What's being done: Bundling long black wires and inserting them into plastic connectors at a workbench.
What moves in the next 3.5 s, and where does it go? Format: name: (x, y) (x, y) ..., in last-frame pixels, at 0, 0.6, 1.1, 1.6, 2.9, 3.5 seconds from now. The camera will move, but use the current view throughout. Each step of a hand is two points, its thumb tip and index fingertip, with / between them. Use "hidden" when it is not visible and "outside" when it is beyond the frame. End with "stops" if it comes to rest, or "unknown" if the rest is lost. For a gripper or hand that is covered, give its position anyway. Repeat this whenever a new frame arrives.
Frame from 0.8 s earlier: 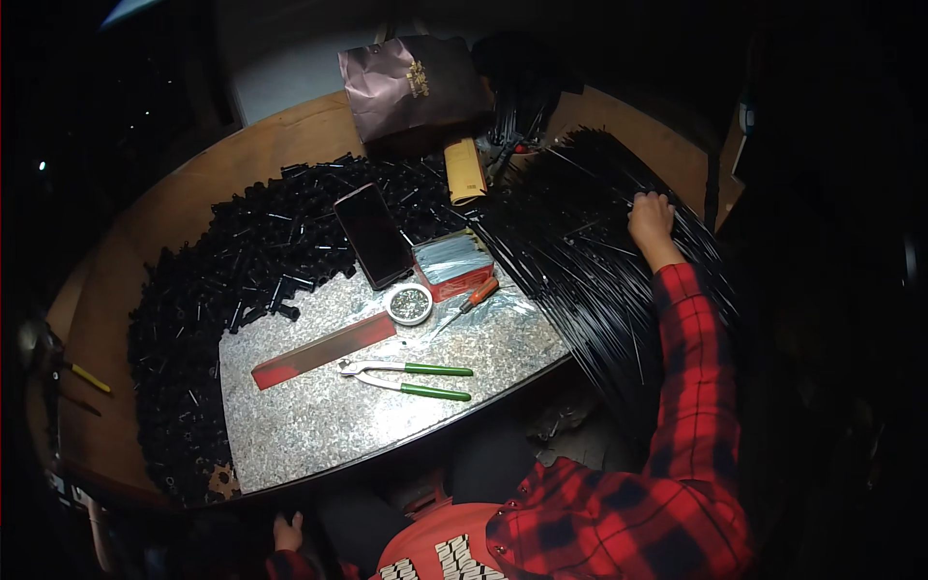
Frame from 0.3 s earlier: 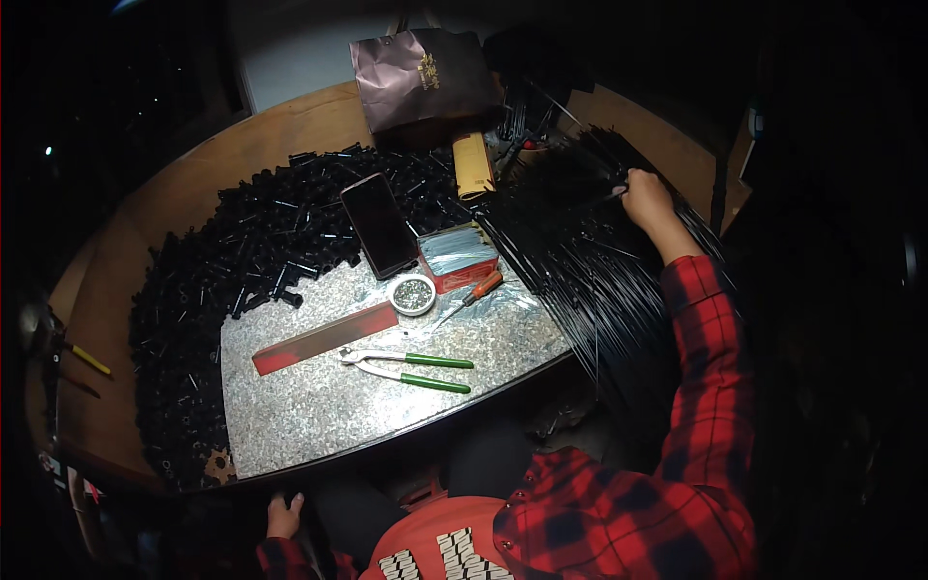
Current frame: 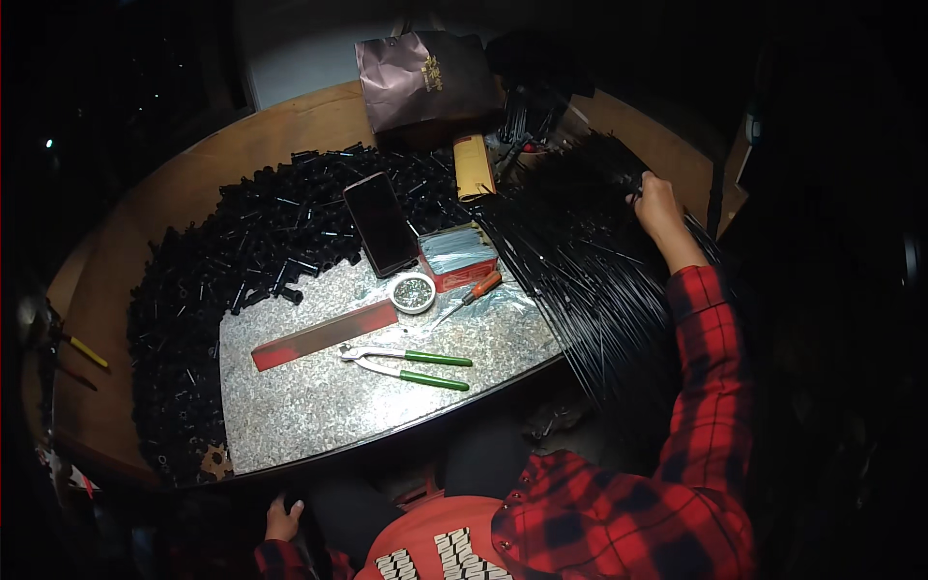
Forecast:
bundle of long black wire ribs: (626, 186) (607, 110) (592, 122) (323, 342) (258, 386) (254, 346)
left hand: (300, 502)/(282, 492) (306, 491)/(291, 477) (315, 494)/(298, 470) (373, 392)/(295, 334) (288, 375)/(273, 343) (267, 330)/(268, 315)
right hand: (635, 192)/(645, 189) (614, 134)/(628, 135) (621, 143)/(622, 128) (381, 371)/(356, 327) (451, 304)/(450, 317) (391, 472)/(376, 453)

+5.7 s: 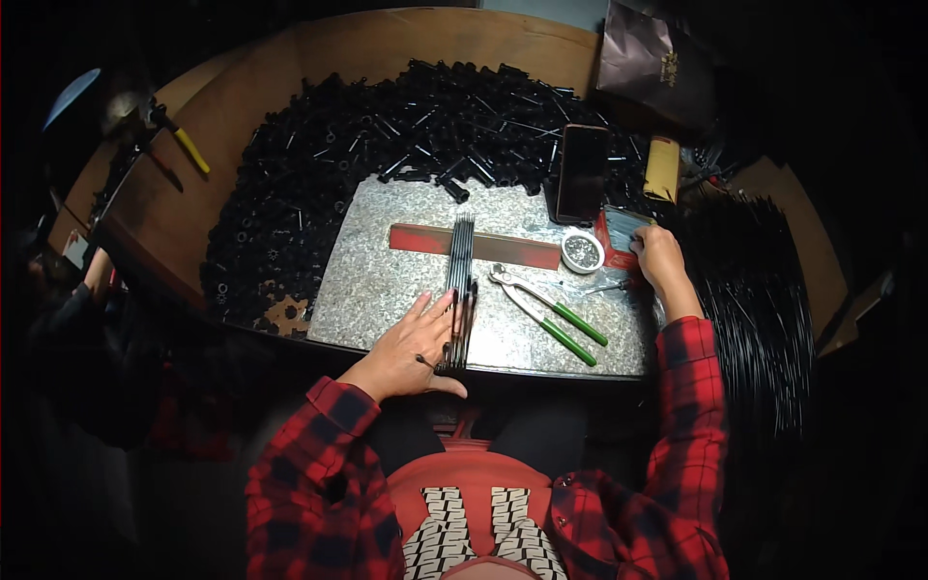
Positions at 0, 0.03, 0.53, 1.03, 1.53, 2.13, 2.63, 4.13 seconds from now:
right hand: (640, 237)/(640, 230) (639, 238)/(639, 231) (639, 233)/(644, 227) (514, 234)/(496, 223) (506, 234)/(489, 221) (503, 233)/(486, 218) (509, 226)/(507, 222) (502, 226)/(506, 226)

